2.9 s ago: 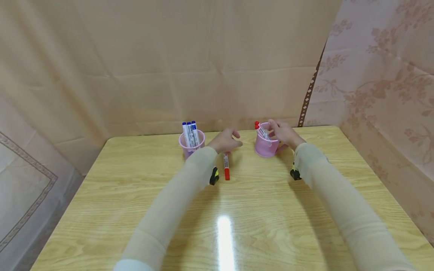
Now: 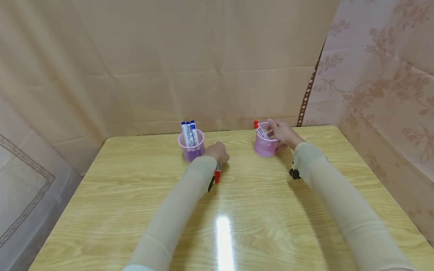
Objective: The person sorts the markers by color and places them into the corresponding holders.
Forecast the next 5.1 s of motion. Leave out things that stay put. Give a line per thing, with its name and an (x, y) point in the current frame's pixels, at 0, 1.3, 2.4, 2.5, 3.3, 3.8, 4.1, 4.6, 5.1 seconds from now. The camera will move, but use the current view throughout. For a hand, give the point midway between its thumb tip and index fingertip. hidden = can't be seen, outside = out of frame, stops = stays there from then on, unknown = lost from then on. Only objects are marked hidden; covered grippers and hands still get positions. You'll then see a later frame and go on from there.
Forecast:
white marker with red cap: (218, 169) (227, 166) (238, 159) (240, 160) (245, 156) (248, 154) (251, 150) (258, 139) (259, 124)
left hand: (224, 155) (230, 156) (242, 152) (243, 151) (250, 147) (254, 142) (256, 137) (260, 123) (255, 110)

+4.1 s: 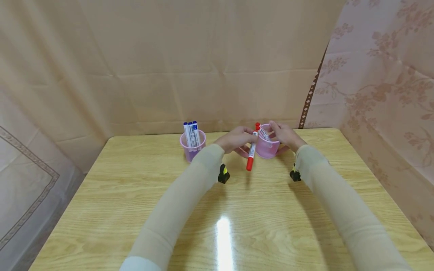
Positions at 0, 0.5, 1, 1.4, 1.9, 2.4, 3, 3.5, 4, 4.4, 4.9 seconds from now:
white marker with red cap: (252, 151) (260, 140) (261, 126) (260, 122) (259, 120) (260, 126) (264, 133) stops
left hand: (257, 138) (262, 125) (257, 111) (253, 106) (254, 106) (257, 112) (262, 121) (261, 128) (260, 128) stops

